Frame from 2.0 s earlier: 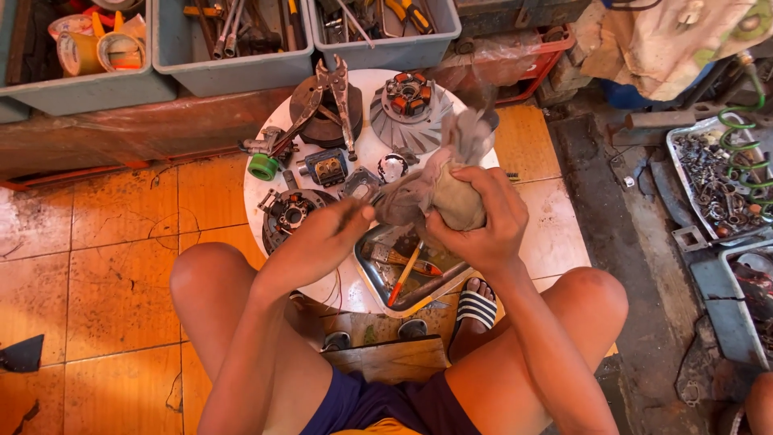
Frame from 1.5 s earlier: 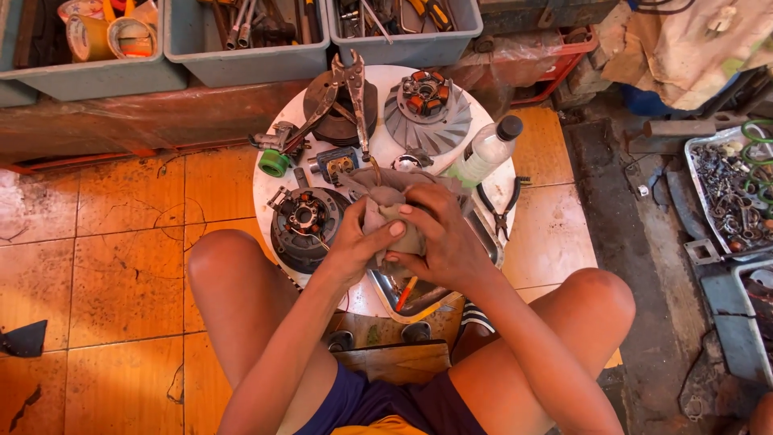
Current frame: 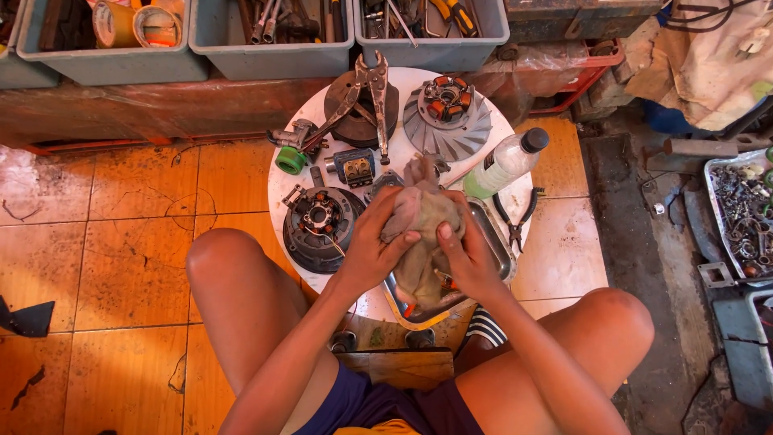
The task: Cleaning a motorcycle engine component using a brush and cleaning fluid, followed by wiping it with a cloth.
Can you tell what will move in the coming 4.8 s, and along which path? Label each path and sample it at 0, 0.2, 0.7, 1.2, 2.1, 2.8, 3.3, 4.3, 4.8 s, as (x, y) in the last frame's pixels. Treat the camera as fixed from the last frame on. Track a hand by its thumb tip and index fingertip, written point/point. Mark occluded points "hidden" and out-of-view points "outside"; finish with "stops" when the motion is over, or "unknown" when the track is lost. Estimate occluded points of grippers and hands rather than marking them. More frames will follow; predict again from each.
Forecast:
grey-brown cloth rag: (423, 230) (425, 235) (425, 241) (438, 230) (478, 204) (441, 223) (460, 215) (459, 216) (447, 202)
left hand: (417, 227)/(417, 192) (404, 216)/(420, 193) (411, 214)/(424, 201) (430, 223)/(421, 214) (324, 194)/(406, 171) (393, 269)/(408, 174) (356, 245)/(401, 173) (374, 191)/(387, 167) (422, 213)/(420, 183)
right hand: (441, 226)/(421, 215) (452, 213)/(425, 224) (438, 209)/(430, 235) (459, 192)/(442, 204) (516, 174)/(493, 175) (427, 205)/(452, 227) (451, 183)/(462, 200) (462, 181)/(468, 189) (431, 224)/(458, 186)

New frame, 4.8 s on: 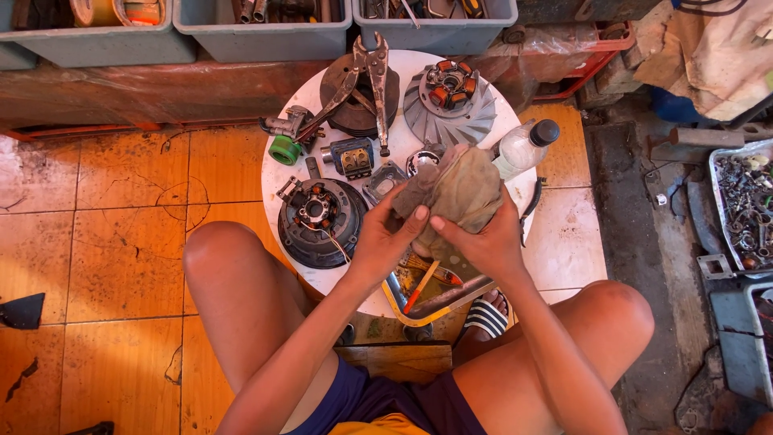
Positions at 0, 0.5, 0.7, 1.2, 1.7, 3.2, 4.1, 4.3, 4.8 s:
grey-brown cloth rag: (453, 199) (435, 207) (440, 201) (427, 209) (411, 203) (386, 197) (392, 198) (391, 202) (401, 201)
left hand: (426, 212)/(424, 179) (415, 205)/(414, 192) (431, 222)/(421, 185) (404, 208)/(405, 211) (413, 199)/(408, 201) (355, 201)/(375, 160) (373, 198)/(360, 169) (364, 198)/(356, 173) (383, 201)/(368, 170)
right hand: (435, 222)/(464, 183) (421, 224)/(455, 189) (434, 217)/(467, 182) (417, 237)/(445, 179) (475, 198)/(425, 180) (593, 178)/(488, 135) (575, 179)/(471, 144) (570, 183)/(464, 147) (565, 180)/(465, 147)

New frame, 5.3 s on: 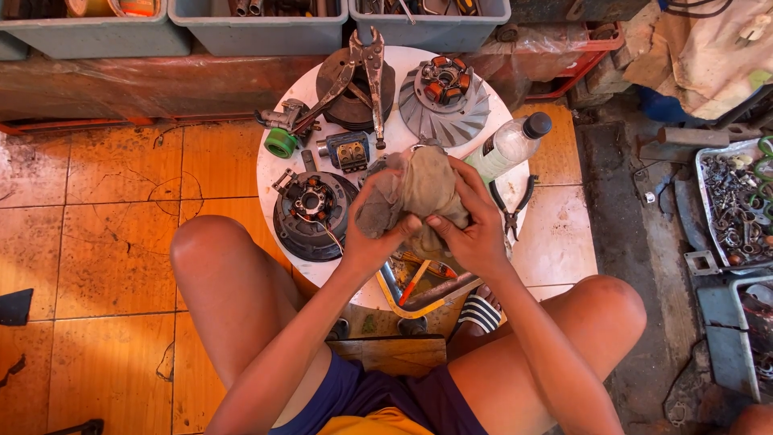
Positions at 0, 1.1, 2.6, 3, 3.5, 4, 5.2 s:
grey-brown cloth rag: (418, 196) (425, 185) (419, 205) (393, 192) (378, 197) (398, 193) (394, 209)
left hand: (425, 215)/(404, 171) (406, 195)/(395, 169) (402, 199)/(392, 171) (434, 216)/(388, 159) (394, 188)/(383, 175) (411, 193)/(394, 169) (398, 204)/(401, 178)
right hand: (426, 214)/(443, 164) (422, 214)/(450, 162) (483, 178)/(453, 158) (428, 203)/(425, 201) (443, 195)/(425, 210) (439, 195)/(430, 207) (432, 208)/(430, 212)

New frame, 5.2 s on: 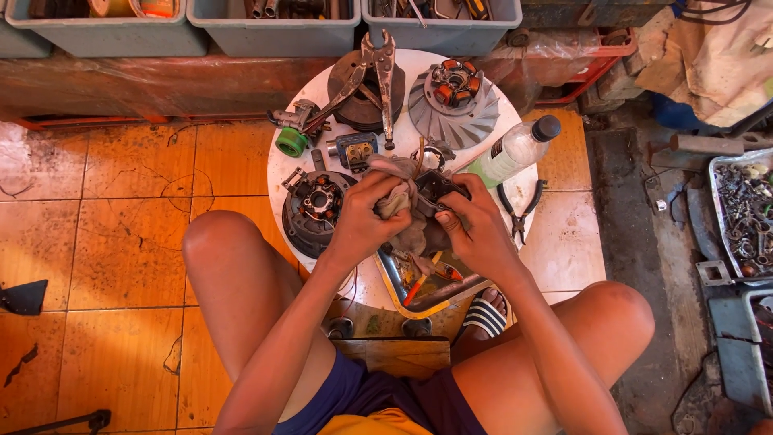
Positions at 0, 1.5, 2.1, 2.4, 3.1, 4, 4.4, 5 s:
grey-brown cloth rag: (402, 208) (429, 207) (445, 198) (426, 198) (435, 205) (415, 214) (408, 206) (411, 207)
metal carburetor float bowl with hose: (437, 190) (416, 198) (412, 200) (408, 197) (406, 201) (406, 186) (438, 180) (442, 202)
left hand: (406, 203)/(410, 178) (416, 186)/(399, 206) (416, 192)/(401, 197) (415, 190)/(403, 182) (385, 193)/(390, 184) (393, 174)/(391, 201) (402, 195)/(411, 200) (425, 203)/(424, 171)
right hand: (440, 207)/(438, 211) (416, 241)/(445, 192) (466, 183)/(468, 170) (442, 202)/(438, 187) (430, 216)/(440, 198) (390, 237)/(432, 178) (421, 211)/(458, 156) (430, 211)/(437, 181)

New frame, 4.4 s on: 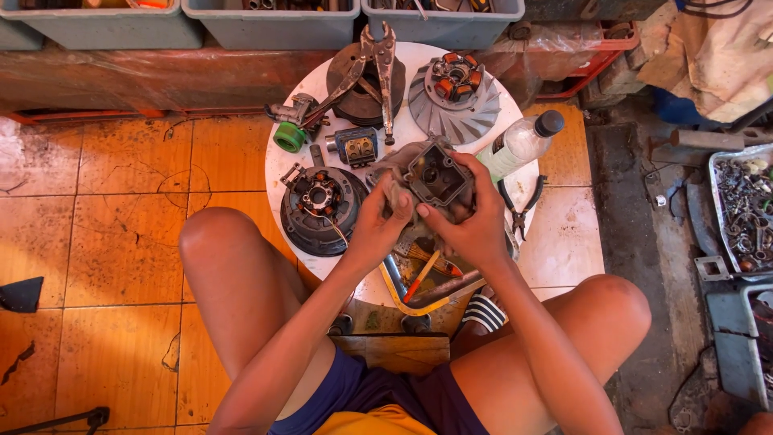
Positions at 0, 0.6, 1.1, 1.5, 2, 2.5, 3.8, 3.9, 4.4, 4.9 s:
grey-brown cloth rag: (408, 203) (411, 204) (410, 215) (422, 212) (421, 219) (419, 223) (424, 218) (424, 220) (424, 216) (421, 226)
metal carburetor float bowl with hose: (438, 176) (443, 198) (438, 195) (446, 189) (442, 198) (438, 187) (452, 190) (454, 189) (451, 184) (434, 187)
left hand: (402, 191)/(412, 196) (425, 200)/(424, 167) (423, 201)/(405, 194) (429, 199)/(426, 176) (428, 199)/(419, 162) (422, 190)/(413, 163) (422, 192)/(427, 178) (425, 191)/(430, 173) (422, 187)/(425, 172) (408, 178)/(415, 176)
right hand: (422, 208)/(460, 152) (430, 208)/(438, 177) (454, 201)/(443, 188) (444, 193)/(439, 179) (434, 203)/(435, 186) (448, 198)/(453, 183) (435, 187)/(452, 165) (433, 195)/(457, 167) (450, 190)/(451, 176) (454, 189)/(427, 182)

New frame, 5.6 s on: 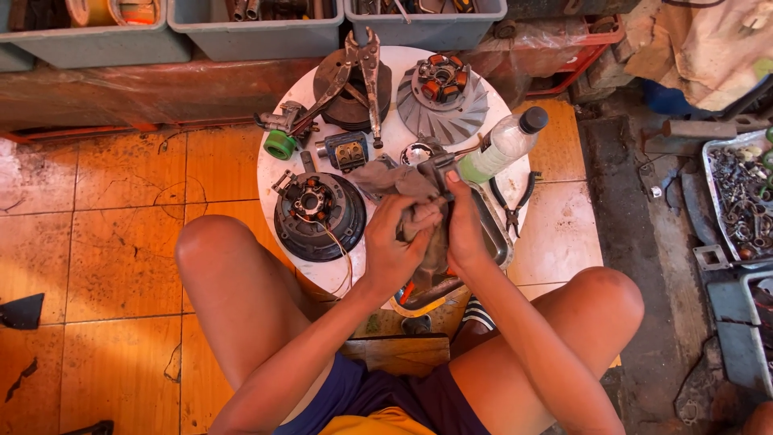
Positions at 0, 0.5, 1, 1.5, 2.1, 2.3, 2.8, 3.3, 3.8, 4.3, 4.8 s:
grey-brown cloth rag: (414, 203) (410, 216) (415, 223) (416, 234) (409, 255) (404, 229) (474, 215) (384, 208) (398, 219) (479, 165) (366, 205)
metal carburetor float bowl with hose: (440, 174) (438, 184) (436, 181) (390, 220) (365, 230) (338, 209) (353, 206) (355, 221) (356, 214) (335, 197) hidden
left hand: (435, 213)/(426, 191) (415, 197)/(414, 191) (421, 196)/(415, 190) (379, 214)/(378, 175) (357, 272)/(359, 196) (320, 250)/(338, 187) (325, 222)/(352, 190) (367, 240)/(375, 213) (373, 238)/(373, 205) (304, 208)/(333, 180) (361, 227)/(377, 198)
right hand: (447, 168)/(422, 174) (456, 201)/(446, 186) (433, 195)/(434, 183) (389, 262)/(438, 179) (422, 222)/(408, 225) (438, 209)/(428, 200) (529, 196)/(513, 185) (412, 246)/(398, 228) (405, 235)/(397, 224) (565, 164)/(542, 131) (381, 237)/(389, 244)

